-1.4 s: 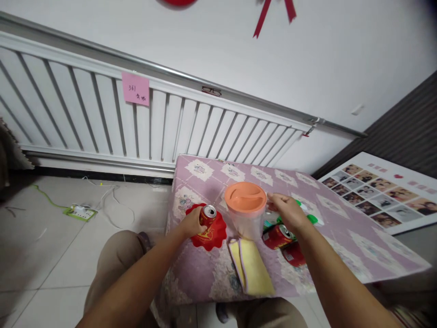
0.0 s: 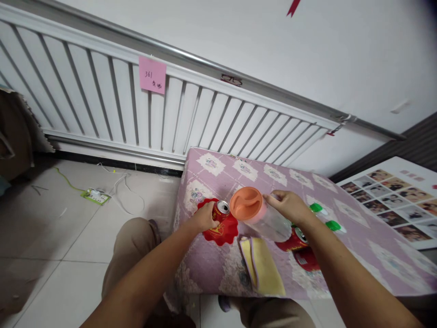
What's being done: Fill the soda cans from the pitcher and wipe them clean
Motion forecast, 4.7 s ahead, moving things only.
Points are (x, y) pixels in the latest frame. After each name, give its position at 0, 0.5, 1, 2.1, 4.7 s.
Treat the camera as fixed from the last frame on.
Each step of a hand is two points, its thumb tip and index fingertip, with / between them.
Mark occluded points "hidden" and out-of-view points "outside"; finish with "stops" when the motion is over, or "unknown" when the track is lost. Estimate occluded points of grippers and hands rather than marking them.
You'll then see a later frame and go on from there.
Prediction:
clear pitcher with orange lid: (259, 215) (259, 212) (259, 211) (257, 209) (255, 206)
right hand: (261, 194)/(276, 205) (259, 193)/(273, 203) (258, 192)/(271, 201) (254, 191)/(266, 200) (251, 190)/(263, 199)

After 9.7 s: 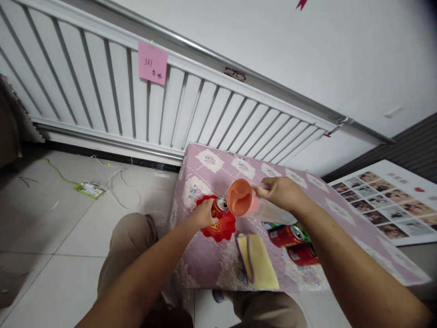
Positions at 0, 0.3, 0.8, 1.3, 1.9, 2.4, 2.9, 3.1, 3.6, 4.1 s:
clear pitcher with orange lid: (259, 204) (258, 205) (258, 204) (258, 204) (257, 204) (258, 207) (262, 206) (261, 197) (257, 189) (253, 189)
right hand: (251, 185)/(266, 194) (252, 186)/(267, 195) (252, 186)/(267, 194) (251, 185)/(266, 194) (250, 185)/(265, 194) (256, 189)/(270, 199) (277, 185)/(285, 197) (288, 180)/(283, 191) (281, 189)/(270, 195) (273, 195)/(266, 195)

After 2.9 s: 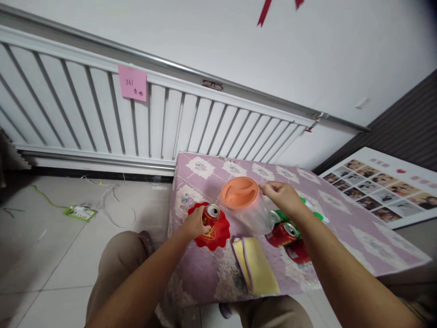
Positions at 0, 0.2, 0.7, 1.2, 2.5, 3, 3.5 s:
clear pitcher with orange lid: (247, 208) (247, 198) (245, 191) (241, 191) stops
yellow cloth with purple trim: (255, 267) (255, 267) (255, 267) (255, 267) (258, 268) (244, 228) (239, 218)
right hand: (258, 185)/(268, 196) (269, 179)/(267, 190) (267, 187)/(258, 195) (261, 194)/(255, 196) (249, 259)/(245, 250) (248, 215)/(243, 209) (219, 204)/(213, 203)

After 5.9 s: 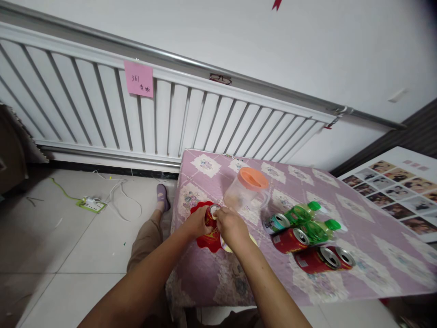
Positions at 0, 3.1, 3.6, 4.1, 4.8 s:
yellow cloth with purple trim: (232, 242) (232, 228) (233, 240) (231, 244) (231, 230)
right hand: (218, 218)/(214, 218) (222, 207)/(220, 210) (224, 216)/(221, 218) (222, 218)/(220, 219) (225, 210)/(222, 211)

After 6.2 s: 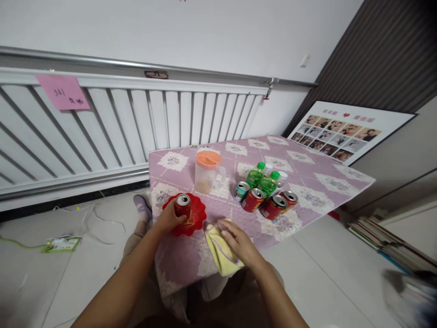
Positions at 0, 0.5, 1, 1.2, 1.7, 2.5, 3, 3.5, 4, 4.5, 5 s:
red soda can: (182, 207) (182, 206) (183, 208) (183, 207) (182, 208) (183, 207) (180, 202) (183, 203) (203, 209) (214, 222) (221, 222)
yellow cloth with purple trim: (224, 248) (223, 246) (223, 248) (223, 249) (234, 237) (228, 244) (229, 243) (232, 241) (220, 239) (225, 250) (216, 270)
left hand: (185, 217)/(182, 199) (185, 216)/(183, 198) (184, 217)/(183, 199) (185, 216)/(183, 199) (185, 216)/(183, 198) (184, 216)/(183, 198) (182, 211)/(179, 195) (186, 212)/(183, 197) (207, 226)/(206, 200) (215, 238)/(215, 210) (222, 238)/(222, 211)
right hand: (224, 229)/(218, 221) (206, 258)/(209, 235) (235, 239)/(234, 230) (230, 245)/(231, 235) (241, 236)/(240, 223) (207, 246)/(210, 226) (208, 247)/(211, 227) (221, 238)/(216, 224) (224, 227)/(226, 210) (229, 223)/(213, 225) (215, 233)/(208, 236)

